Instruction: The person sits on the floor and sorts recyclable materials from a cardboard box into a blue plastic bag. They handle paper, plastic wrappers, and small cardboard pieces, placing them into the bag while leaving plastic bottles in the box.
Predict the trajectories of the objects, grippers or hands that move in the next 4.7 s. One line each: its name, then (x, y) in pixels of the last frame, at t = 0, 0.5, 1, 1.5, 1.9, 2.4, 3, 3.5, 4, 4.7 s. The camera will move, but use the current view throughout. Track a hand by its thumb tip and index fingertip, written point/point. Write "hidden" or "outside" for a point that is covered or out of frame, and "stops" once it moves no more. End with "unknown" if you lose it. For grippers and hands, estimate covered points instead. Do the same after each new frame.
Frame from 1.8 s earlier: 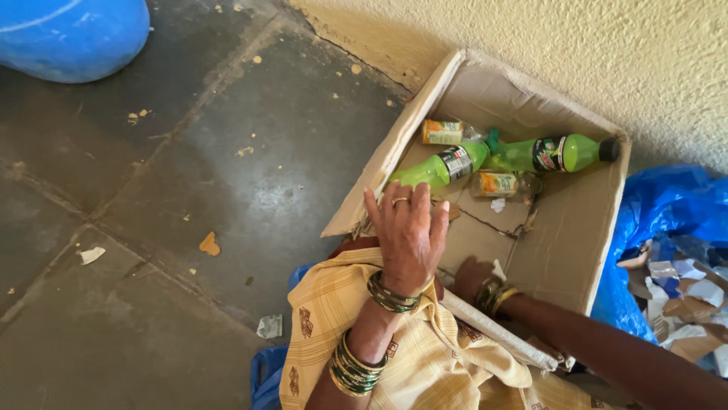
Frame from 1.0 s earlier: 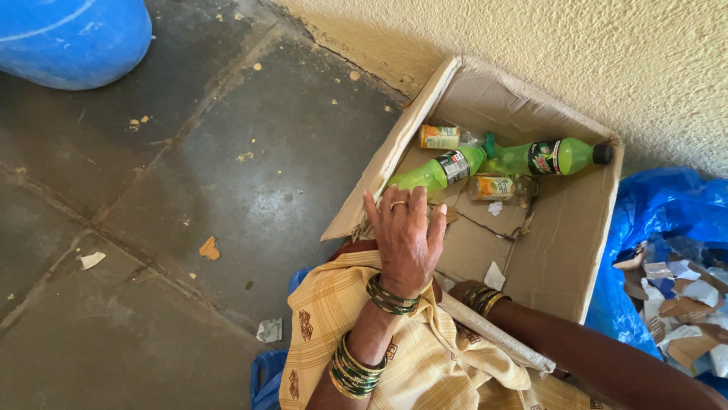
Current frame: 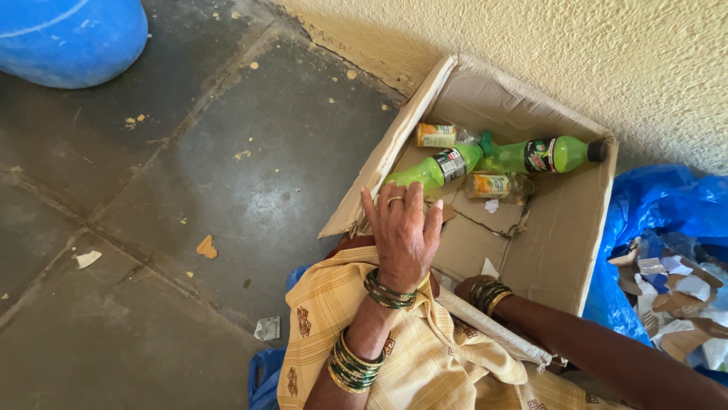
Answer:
bunch of paper and cardboard scraps: hidden hidden (632, 354) (651, 381) (633, 371) (612, 367) (612, 363) (612, 363) (619, 361) (621, 362)
small white cardboard piece: hidden hidden hidden hidden hidden hidden (644, 378) (654, 379) outside hidden
pale cardboard strip: hidden hidden hidden hidden (633, 350) (611, 346) (611, 336) (614, 335) (619, 330) (622, 332)
left hand: (440, 204)/(417, 181) (438, 205)/(422, 188) (462, 220)/(449, 205) (660, 398)/(644, 349) (627, 367)/(630, 338) (605, 355)/(605, 335) (610, 346)/(619, 330) (612, 347)/(618, 330) (618, 342)/(627, 324) (619, 345)/(632, 328)
right hand: (456, 310)/(465, 305) (468, 302)/(471, 294) (632, 345)/(623, 334) (665, 403)/(682, 388) (640, 397)/(666, 375) outside/(659, 374) (656, 402)/(657, 381) (669, 403)/(673, 389) outside (697, 404)/(711, 398)

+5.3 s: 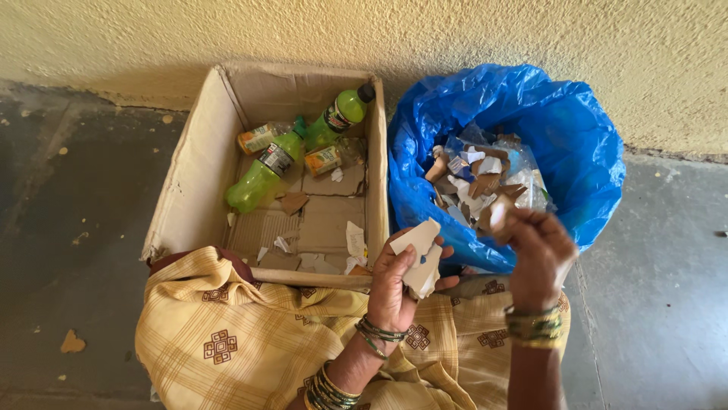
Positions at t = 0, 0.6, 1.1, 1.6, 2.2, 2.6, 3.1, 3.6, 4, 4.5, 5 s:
bunch of paper and cardboard scraps: (420, 260) (427, 266) (436, 288) (420, 276) (405, 279) (419, 285) (422, 288) (417, 292) (412, 275) (422, 272) (436, 262)
torn brown and white cardboard piece: (496, 216) (482, 207) hidden hidden hidden hidden hidden hidden hidden hidden hidden
pale cardboard strip: (415, 238) (429, 242) (518, 193) (508, 187) (508, 187) (508, 187) hidden hidden hidden hidden hidden
white scrap with blue dots: hidden hidden (446, 282) (429, 269) (481, 230) (469, 242) (521, 202) (512, 198) stops
white paper scrap with red print: hidden hidden hidden hidden (456, 234) (447, 244) (439, 247) (455, 237) (487, 216) stops
left hand: (411, 247)/(423, 230) (422, 253)/(425, 246) (436, 270)/(433, 263) (399, 247)/(415, 246) (383, 239)/(409, 242) (428, 258)/(428, 250) (425, 255)/(429, 262) (407, 247)/(425, 261) (376, 235)/(415, 242) (397, 247)/(424, 249) (437, 269)/(439, 254)
right hand: (515, 222)/(514, 214) (524, 209)/(520, 205) (535, 197)/(540, 194) (441, 257)/(436, 260) (497, 228)/(488, 225) (483, 236)/(477, 231) (532, 208)/(537, 197) (472, 243)/(465, 240) (492, 252)/(491, 241) (432, 277)/(438, 269) (460, 254)/(467, 254)

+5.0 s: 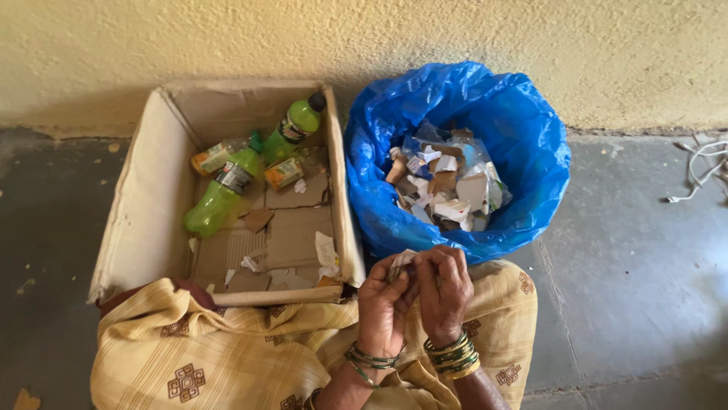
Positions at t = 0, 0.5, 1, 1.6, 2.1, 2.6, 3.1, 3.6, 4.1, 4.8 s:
brown cardboard scrap: (257, 220) (257, 220) (257, 220) hidden hidden hidden hidden hidden (420, 184) (424, 213)
left hand: (403, 272)/(403, 257) (401, 269)/(408, 264) (404, 279)/(424, 274) (270, 230)/(269, 219) (261, 234)/(263, 209) (260, 235)/(262, 214) (265, 240)/(265, 229) (269, 224)/(269, 219) (401, 186)/(394, 144) (317, 274)/(333, 237)
right hand: (422, 255)/(427, 255) (479, 202)/(483, 199) (410, 306)/(412, 282) (478, 251)/(486, 241) (484, 260)/(483, 257) (472, 246)/(470, 250) (466, 248)/(465, 241) (464, 247)/(462, 245) (469, 251)/(465, 248) (466, 254)/(465, 252)

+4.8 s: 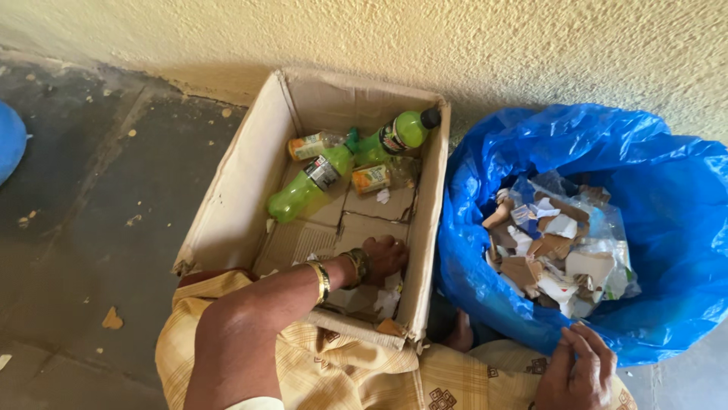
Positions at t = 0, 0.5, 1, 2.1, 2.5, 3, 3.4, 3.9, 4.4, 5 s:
blue plastic bag: (589, 230) (589, 230) (589, 230) (585, 231) (583, 233) (569, 237) (609, 252) (659, 269) (514, 168) (367, 204)
left hand: (380, 288)/(406, 255) (373, 234)/(377, 229) (513, 233)/(519, 185) (481, 276)/(482, 278) (502, 299)/(497, 310) (520, 328)/(519, 333) (551, 371)/(545, 370) outside (350, 290)/(340, 278) (276, 263)/(259, 219)
right hand: (566, 339)/(564, 337) (610, 358)/(627, 354) outside/(694, 303) (697, 280)/(692, 273) (683, 269)/(685, 258) (633, 269)/(648, 265) outside outside (670, 71)/(646, 54) (216, 248)/(224, 217)

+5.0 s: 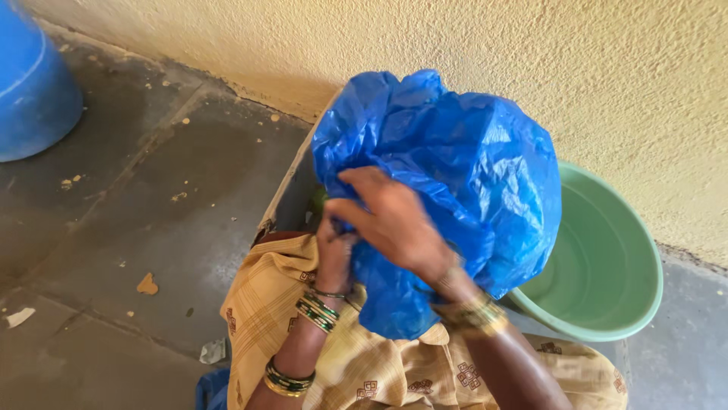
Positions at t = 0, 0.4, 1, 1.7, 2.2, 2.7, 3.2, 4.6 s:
blue plastic bag: (449, 194) (438, 190) (424, 189) (458, 150) (473, 168) (536, 184) (643, 258) (610, 269)
left hand: (364, 230)/(352, 194) (342, 217)/(333, 187) (317, 200)/(316, 182) (307, 193)/(305, 184) (307, 166)/(309, 155) (498, 109)/(506, 99) (722, 219)/(707, 225) (530, 246)/(547, 210)
right hand: (353, 198)/(362, 176) (577, 186)/(569, 185) (535, 171)/(540, 177) (651, 92)/(660, 103) (706, 75)/(723, 92) (692, 217)/(702, 228) outside (715, 398)/(666, 359)

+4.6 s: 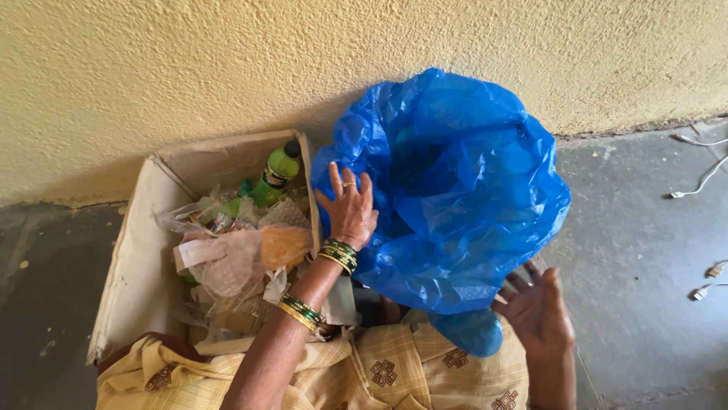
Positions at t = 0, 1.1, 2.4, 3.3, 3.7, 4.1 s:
left hand: (374, 212)/(364, 175) (370, 234)/(357, 194) (405, 232)/(375, 197) (338, 171)/(331, 188) (367, 169)/(349, 146) (378, 221)/(354, 160)
right hand: (550, 270)/(517, 250) (459, 278)/(459, 259) (549, 204)/(520, 198) (483, 106)/(479, 116) (517, 125)/(526, 138) (452, 251)/(451, 224)

